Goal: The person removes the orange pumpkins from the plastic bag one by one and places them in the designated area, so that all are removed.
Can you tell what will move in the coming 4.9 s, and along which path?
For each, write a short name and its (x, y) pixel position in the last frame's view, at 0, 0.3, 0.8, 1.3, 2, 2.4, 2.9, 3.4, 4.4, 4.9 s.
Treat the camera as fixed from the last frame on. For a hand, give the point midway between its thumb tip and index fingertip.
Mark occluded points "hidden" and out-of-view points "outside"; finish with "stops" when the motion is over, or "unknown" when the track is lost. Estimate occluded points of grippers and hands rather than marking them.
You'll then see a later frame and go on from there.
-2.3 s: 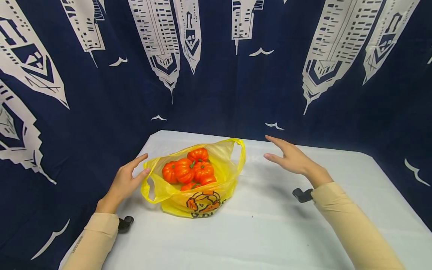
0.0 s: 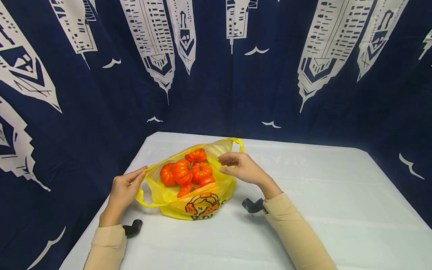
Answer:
small orange pumpkin: (207, 183) (207, 183) (207, 183) (207, 183) (207, 183) (207, 185) (207, 184) (211, 181) (227, 167) (242, 159)
right hand: (223, 165) (222, 167) (215, 172) (214, 178) (215, 183) (216, 184) (216, 183) (217, 177) (232, 164) (248, 155)

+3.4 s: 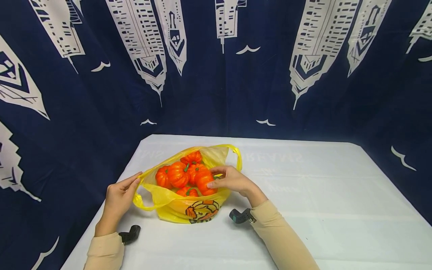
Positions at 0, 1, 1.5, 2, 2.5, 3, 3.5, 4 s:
small orange pumpkin: (207, 182) (222, 168) (237, 159) (249, 154) (259, 154) (264, 156) (265, 160) (266, 164)
right hand: (213, 178) (227, 164) (243, 155) (256, 151) (264, 151) (270, 152) (271, 156) (271, 159)

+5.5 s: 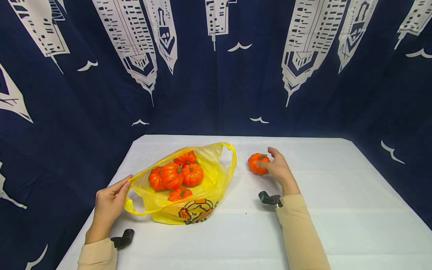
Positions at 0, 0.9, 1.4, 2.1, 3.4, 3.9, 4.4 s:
right hand: (267, 155) (241, 143) (212, 149) (201, 159) (199, 171) (200, 171) (204, 173)

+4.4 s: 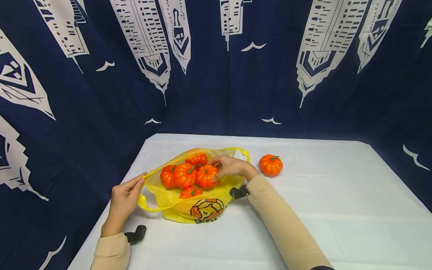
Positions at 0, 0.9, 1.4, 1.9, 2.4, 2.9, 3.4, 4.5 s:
small orange pumpkin: (208, 177) (217, 170) (228, 168) (245, 159) (266, 151) (284, 149) (299, 152) (299, 165)
right hand: (214, 173) (224, 166) (236, 166) (254, 157) (275, 149) (294, 145) (310, 149) (309, 162)

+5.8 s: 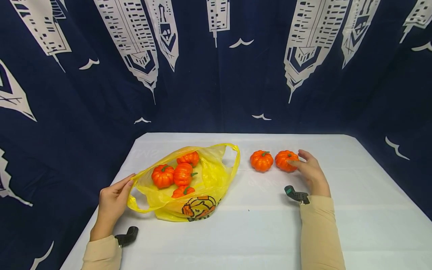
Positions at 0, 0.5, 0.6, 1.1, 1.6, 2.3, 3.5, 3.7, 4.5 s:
right hand: (299, 155) (301, 144) (297, 141) (271, 138) (229, 155) (202, 163) (185, 170) (185, 171) (187, 174)

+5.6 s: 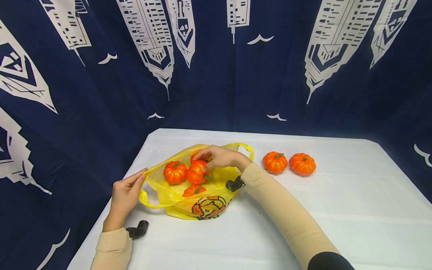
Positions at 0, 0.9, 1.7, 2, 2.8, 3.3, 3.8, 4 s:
small orange pumpkin: (197, 173) (201, 168) (214, 169) (217, 170) (231, 164) (243, 156) (259, 150) (264, 149)
right hand: (203, 167) (208, 160) (222, 160) (226, 160) (242, 155) (253, 148) (270, 143) (276, 141)

